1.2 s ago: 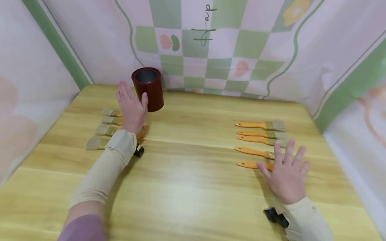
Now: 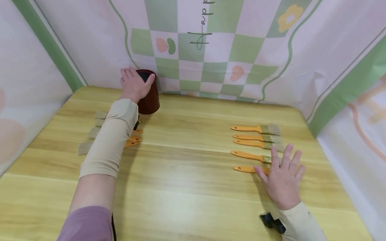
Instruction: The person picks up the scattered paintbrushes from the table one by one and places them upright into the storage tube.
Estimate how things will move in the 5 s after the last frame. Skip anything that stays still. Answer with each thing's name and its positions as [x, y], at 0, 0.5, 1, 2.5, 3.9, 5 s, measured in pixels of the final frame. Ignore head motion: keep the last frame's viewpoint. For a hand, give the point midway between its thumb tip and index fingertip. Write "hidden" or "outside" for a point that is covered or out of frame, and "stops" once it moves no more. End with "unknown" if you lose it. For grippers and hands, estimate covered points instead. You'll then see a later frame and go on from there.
dark red storage tube: [147, 92] [148, 94] [159, 105] [171, 119] [171, 120] [173, 129]
orange-handled paintbrush: [261, 170] [261, 170] [261, 170] [272, 183] [300, 167] [296, 155]
left hand: [150, 70] [153, 75] [169, 86] [182, 103] [182, 104] [185, 114]
right hand: [272, 156] [282, 154] [288, 166] [284, 182] [303, 170] [299, 159]

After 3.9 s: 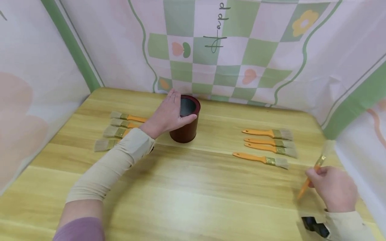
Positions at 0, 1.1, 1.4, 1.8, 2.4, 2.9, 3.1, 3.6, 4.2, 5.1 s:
dark red storage tube: [184, 120] [186, 128] [190, 135] [192, 135] [192, 136] stops
orange-handled paintbrush: [314, 171] [310, 158] [305, 153] [295, 142] [291, 129] [281, 122] [276, 117] [260, 110] [227, 101] [210, 107]
left hand: [196, 105] [198, 114] [202, 120] stops
right hand: [317, 174] [314, 162] [306, 157] [299, 147] [294, 134] [283, 127] [278, 123] [260, 116] [229, 107] [210, 115]

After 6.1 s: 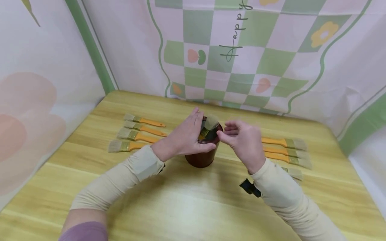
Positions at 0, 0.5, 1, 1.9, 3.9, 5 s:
orange-handled paintbrush: [282, 170] [282, 170] [282, 170] [282, 170] [279, 167] [285, 183]
right hand: [228, 130] [228, 133] [234, 135] [252, 141] [274, 172] [289, 178]

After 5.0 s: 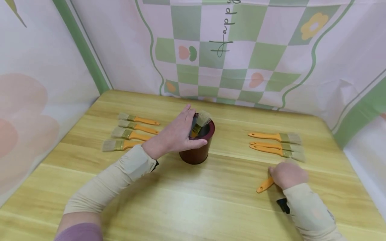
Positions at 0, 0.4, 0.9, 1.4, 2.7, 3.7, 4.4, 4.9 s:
orange-handled paintbrush: [277, 177] [277, 175] [281, 181] [285, 170] [292, 130] [271, 120] [241, 115] [228, 114]
right hand: [283, 173] [286, 174] [289, 182] [294, 174] [295, 133] [270, 127] [239, 121] [228, 121]

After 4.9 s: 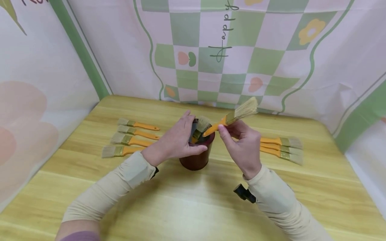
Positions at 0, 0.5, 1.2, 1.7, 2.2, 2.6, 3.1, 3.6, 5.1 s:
orange-handled paintbrush: [228, 119] [218, 124] [214, 126] [200, 136] stops
right hand: [228, 126] [220, 133] [218, 133] [227, 134] [235, 137] [238, 140] [246, 146] [260, 148] [280, 158]

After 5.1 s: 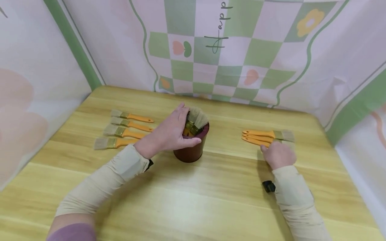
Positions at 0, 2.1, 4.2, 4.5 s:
orange-handled paintbrush: [269, 145] [283, 156] [279, 159] [281, 162]
right hand: [274, 152] [289, 157] [288, 157] [291, 157]

